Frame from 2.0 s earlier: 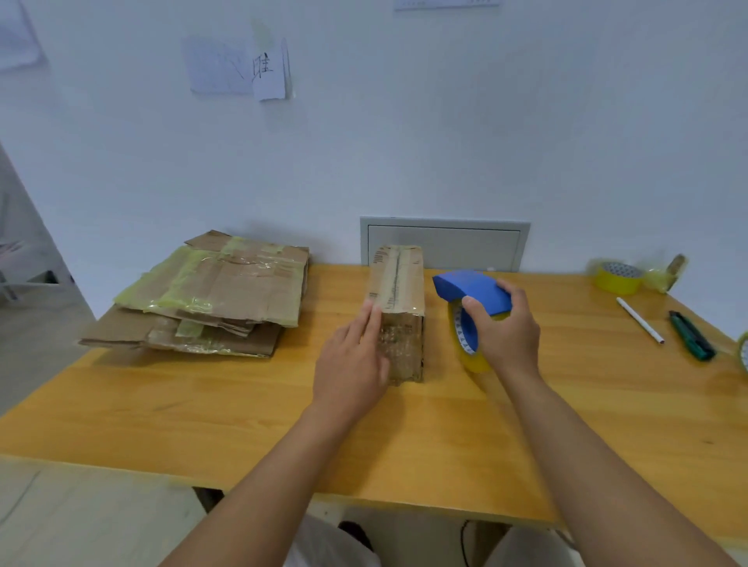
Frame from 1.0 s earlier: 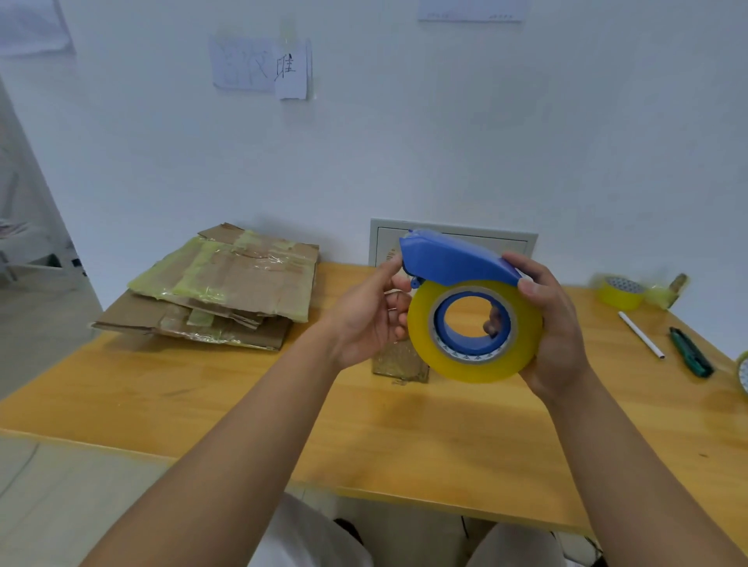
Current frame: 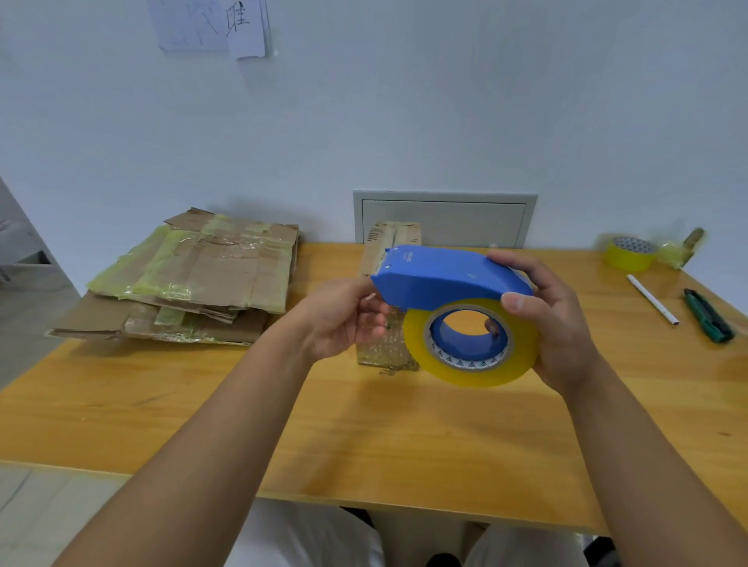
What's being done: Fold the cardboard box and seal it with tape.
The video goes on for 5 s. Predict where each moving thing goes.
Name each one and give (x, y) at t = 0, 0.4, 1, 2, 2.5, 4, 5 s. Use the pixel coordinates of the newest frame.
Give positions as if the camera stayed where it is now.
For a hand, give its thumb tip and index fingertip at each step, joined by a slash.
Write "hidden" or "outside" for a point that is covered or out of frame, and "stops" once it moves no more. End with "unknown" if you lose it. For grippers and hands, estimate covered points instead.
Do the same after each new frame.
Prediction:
blue tape dispenser with yellow tape roll: (462, 313) (462, 282) (481, 289) (471, 314) (431, 309) (466, 326) (452, 299)
narrow brown cardboard box: (389, 311) (389, 311) (389, 311) (383, 292) (381, 275) (407, 268) (387, 265)
left hand: (386, 290)/(396, 299) (351, 248)/(356, 259) (352, 279)/(356, 299) (373, 321)/(363, 284) (347, 296)/(336, 262) (396, 284)/(377, 278) (395, 296)/(373, 277)
right hand: (505, 298)/(488, 258) (495, 274)/(483, 229) (499, 270)/(478, 237) (497, 292)/(479, 266) (448, 287)/(444, 260) (448, 291)/(446, 278) (448, 281)/(477, 263)

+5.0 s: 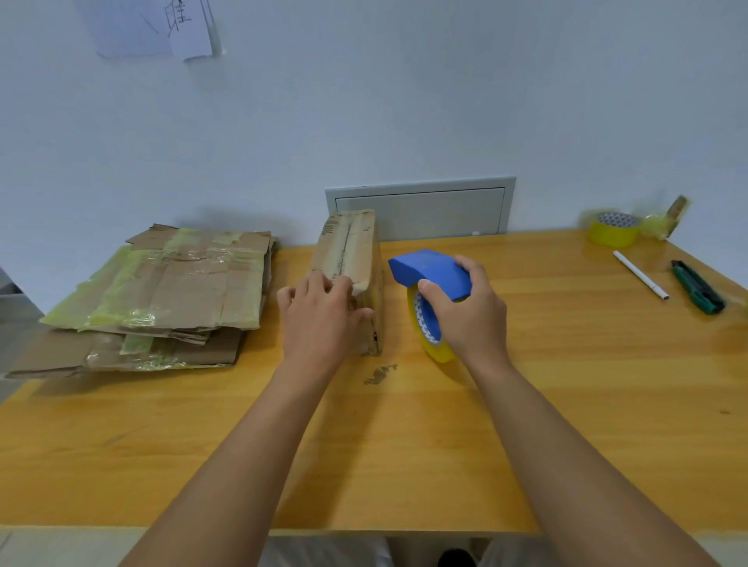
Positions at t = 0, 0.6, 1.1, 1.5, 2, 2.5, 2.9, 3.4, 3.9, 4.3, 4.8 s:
left hand: (372, 301)/(347, 282) (373, 285)/(353, 273) (367, 289)/(340, 286) (369, 298)/(340, 287) (345, 298)/(342, 283) (329, 292)/(338, 279) (342, 298)/(339, 283) (324, 292)/(334, 279) (322, 297)/(337, 280) (323, 298)/(335, 278) (332, 297)/(337, 279)
right hand: (425, 280)/(456, 257) (428, 299)/(458, 272) (428, 302)/(458, 274) (428, 303)/(459, 274) (429, 304)/(458, 275) (429, 304)/(459, 275) stops

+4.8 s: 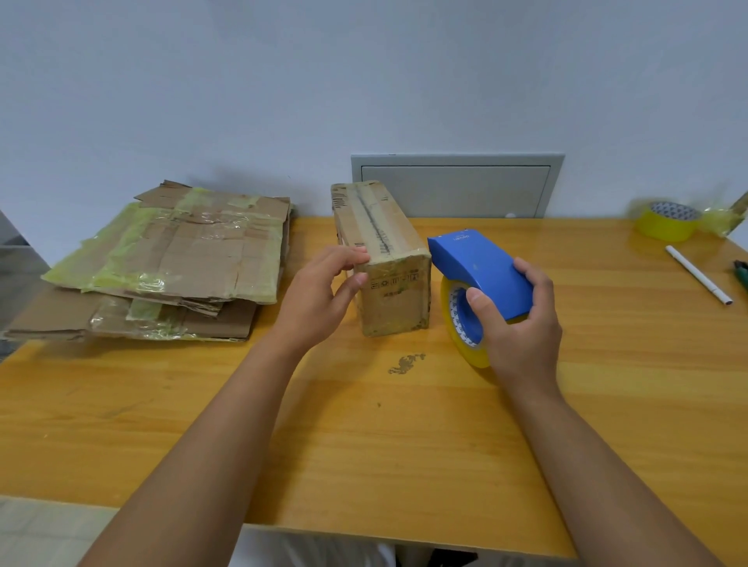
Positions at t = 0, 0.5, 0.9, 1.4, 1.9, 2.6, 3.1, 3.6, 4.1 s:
blue tape dispenser with yellow tape roll: (479, 291) (479, 291) (480, 291) (507, 284) (533, 276) (523, 280) (528, 276) (643, 284) (604, 283)
narrow brown cardboard box: (382, 257) (381, 257) (382, 257) (371, 249) (381, 241) (392, 246) (399, 243) (536, 222) (590, 206)
left hand: (360, 275)/(367, 255) (374, 278)/(369, 256) (364, 271)/(375, 257) (420, 271)/(408, 259) (362, 259)/(353, 214) (343, 281)/(348, 298) (389, 269)/(368, 223) (533, 244)/(510, 205) (561, 264)/(553, 200)
right hand: (473, 292)/(514, 262) (476, 292)/(513, 258) (475, 290)/(516, 261) (505, 282)/(549, 261) (532, 272)/(581, 254) (520, 274)/(569, 257) (526, 269)/(576, 248) (654, 278)/(708, 262) (613, 283)/(656, 265)

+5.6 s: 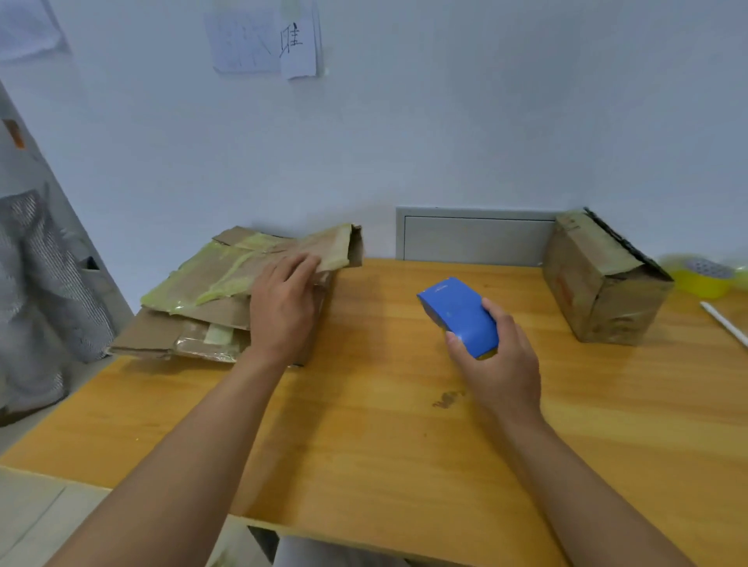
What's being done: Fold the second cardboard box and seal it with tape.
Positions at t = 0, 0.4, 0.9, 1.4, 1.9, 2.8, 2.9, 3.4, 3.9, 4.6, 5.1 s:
blue tape dispenser with yellow tape roll: (459, 321) (588, 369) (633, 399) stops
cardboard box with white shipping label: (286, 264) (410, 244) (402, 285) (405, 305) (448, 323) (432, 325) (432, 325) (429, 326) (430, 336) (428, 318) (418, 335)
left hand: (313, 273)/(312, 259) (380, 244)/(387, 238) (353, 278)/(366, 291) (333, 282)/(351, 281) (367, 251)/(355, 238) (397, 290)/(406, 281) (396, 289)/(407, 284) (413, 286)/(359, 215) (400, 284)/(391, 264) (405, 371)/(402, 302) (387, 346)/(356, 301)
right hand: (449, 337)/(482, 301) (553, 385)/(567, 347) (528, 343)/(568, 298) (471, 267)/(511, 234) (499, 273)/(531, 237) (486, 302)/(487, 301) (489, 298)/(486, 300) (481, 292)/(524, 240) (483, 283)/(480, 265) (486, 299)/(495, 298) (457, 329)/(467, 311)

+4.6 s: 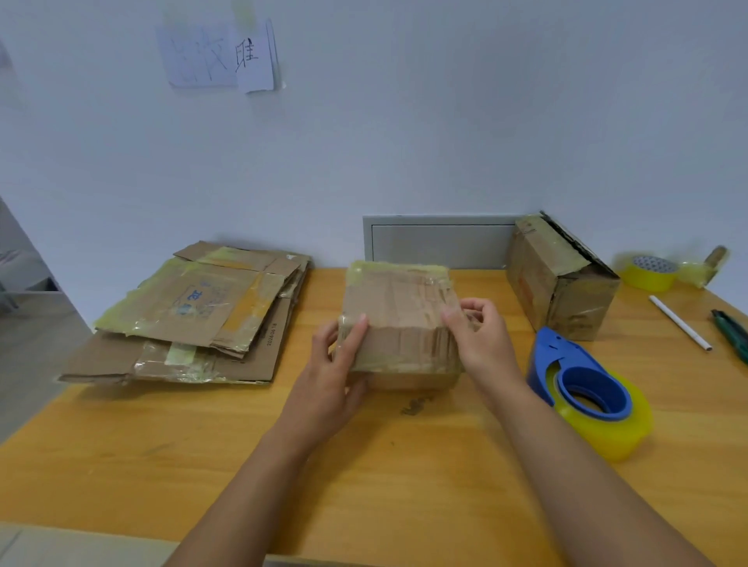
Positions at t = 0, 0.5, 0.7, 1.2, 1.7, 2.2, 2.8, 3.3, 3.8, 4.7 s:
cardboard box with white shipping label: (400, 325) (387, 345) (394, 319) (392, 324) (388, 343) (390, 343) (391, 345) stops
left hand: (371, 381)/(363, 313) (349, 358)/(320, 313) (355, 364)/(332, 305) (345, 390)/(322, 323) (359, 357)/(322, 303) (353, 348)/(344, 318) (342, 328)/(349, 337) (347, 320)/(361, 315) (352, 325)/(322, 254) (344, 330)/(350, 318)
right hand: (446, 305)/(456, 303) (420, 336)/(431, 317) (423, 348)/(448, 307) (417, 367)/(459, 309) (426, 350)/(438, 342) (430, 340)/(421, 333) (435, 327)/(440, 348) (431, 328)/(436, 346) (425, 328)/(457, 283) (433, 309)/(452, 288)

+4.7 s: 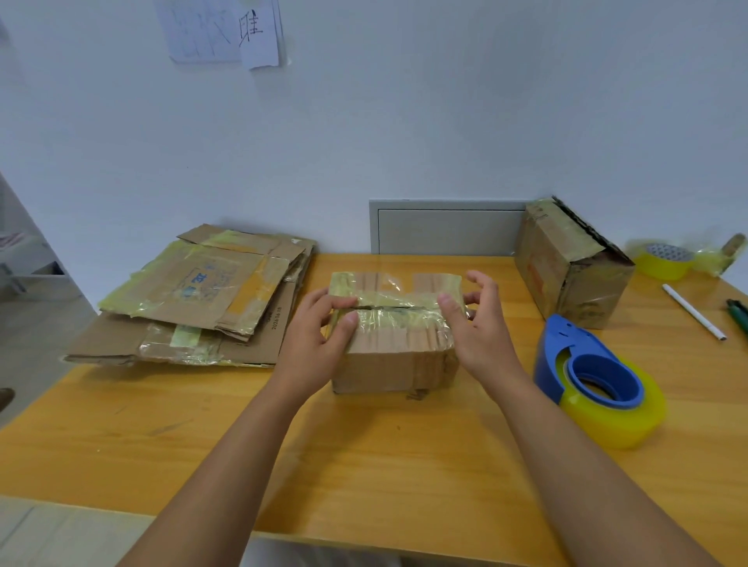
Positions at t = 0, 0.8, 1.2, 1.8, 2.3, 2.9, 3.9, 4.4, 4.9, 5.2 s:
blue tape dispenser with yellow tape roll: (598, 382) (598, 382) (598, 382) (598, 382) (598, 382) (617, 386) (510, 286) (402, 304) (398, 273) (405, 276)
cardboard box with white shipping label: (395, 333) (395, 361) (386, 378) (384, 396) (388, 394) (395, 378) (396, 373) (387, 388) (391, 379) (391, 379)
left hand: (351, 314)/(357, 301) (337, 396)/(340, 387) (285, 402)/(293, 425) (364, 362)/(351, 323) (359, 369)/(349, 312) (363, 327)/(362, 309) (405, 369)/(387, 310) (330, 300)/(321, 264) (291, 276)/(331, 275) (340, 285)/(366, 279)
right hand: (442, 293)/(462, 272) (438, 326)/(450, 306) (426, 395)/(450, 331) (426, 396)/(446, 316) (449, 358)/(452, 311) (524, 338)/(552, 320) (489, 323)/(530, 246) (395, 343)/(405, 306) (425, 258)/(415, 257) (446, 244)/(422, 232)

